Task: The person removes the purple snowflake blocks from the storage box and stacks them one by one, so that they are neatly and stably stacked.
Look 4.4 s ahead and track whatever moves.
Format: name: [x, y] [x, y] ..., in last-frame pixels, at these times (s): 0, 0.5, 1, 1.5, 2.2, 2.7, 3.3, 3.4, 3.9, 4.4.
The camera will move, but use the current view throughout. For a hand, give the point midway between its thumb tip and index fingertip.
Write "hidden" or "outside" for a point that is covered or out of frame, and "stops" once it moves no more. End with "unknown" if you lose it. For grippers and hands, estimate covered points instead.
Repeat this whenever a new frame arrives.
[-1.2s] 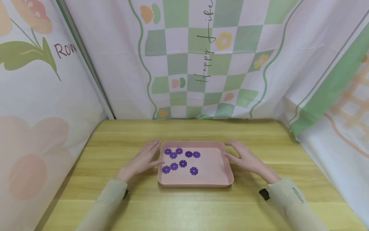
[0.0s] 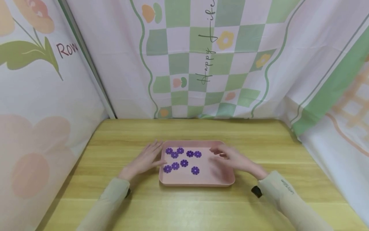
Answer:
right hand: [220, 154] [215, 158] [210, 163] [206, 167] [204, 169] stops

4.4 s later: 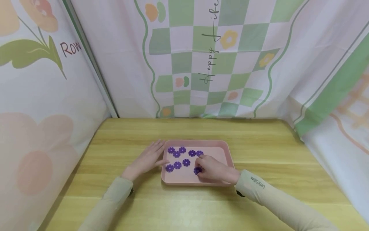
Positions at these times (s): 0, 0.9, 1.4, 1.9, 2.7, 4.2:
purple snowflake block: [198, 171] [201, 170] [207, 163] [214, 159] [229, 154] [243, 156]
right hand: [205, 171] [208, 170] [215, 164] [222, 161] [237, 156] [250, 158]

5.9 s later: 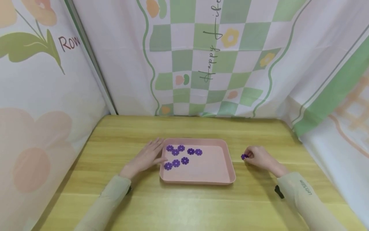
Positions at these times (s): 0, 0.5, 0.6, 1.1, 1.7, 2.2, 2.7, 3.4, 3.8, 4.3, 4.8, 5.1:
right hand: [252, 158] [252, 155] [251, 153] [247, 148] [237, 146] [229, 146] [222, 147] [213, 150] [211, 152] [209, 152] stops

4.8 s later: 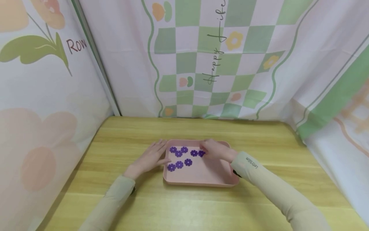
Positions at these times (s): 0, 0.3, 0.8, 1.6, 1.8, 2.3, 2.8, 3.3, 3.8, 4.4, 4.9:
purple snowflake block: [202, 153] [202, 154] [202, 154] [201, 153] [202, 153] [202, 154] [202, 154] [202, 154] [204, 154] [208, 153] [215, 150]
right hand: [211, 153] [210, 154] [209, 154] [209, 154] [209, 154] [208, 154] [209, 154] [209, 155] [211, 156] [216, 155] [222, 153]

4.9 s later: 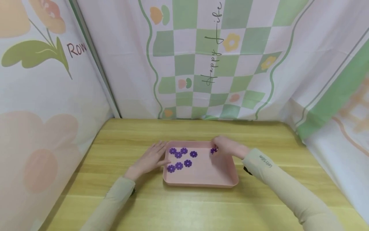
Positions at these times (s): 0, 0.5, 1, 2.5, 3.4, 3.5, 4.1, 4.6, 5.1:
purple snowflake block: [214, 151] [221, 150] [227, 149] [245, 157] [247, 159] stops
right hand: [221, 153] [228, 152] [235, 152] [253, 158] [255, 161] [255, 161] [253, 157] [248, 153] [241, 150]

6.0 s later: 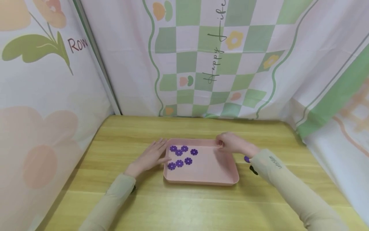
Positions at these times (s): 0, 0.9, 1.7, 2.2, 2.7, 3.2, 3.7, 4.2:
right hand: [226, 147] [215, 149] [209, 152] [206, 152] [203, 153] stops

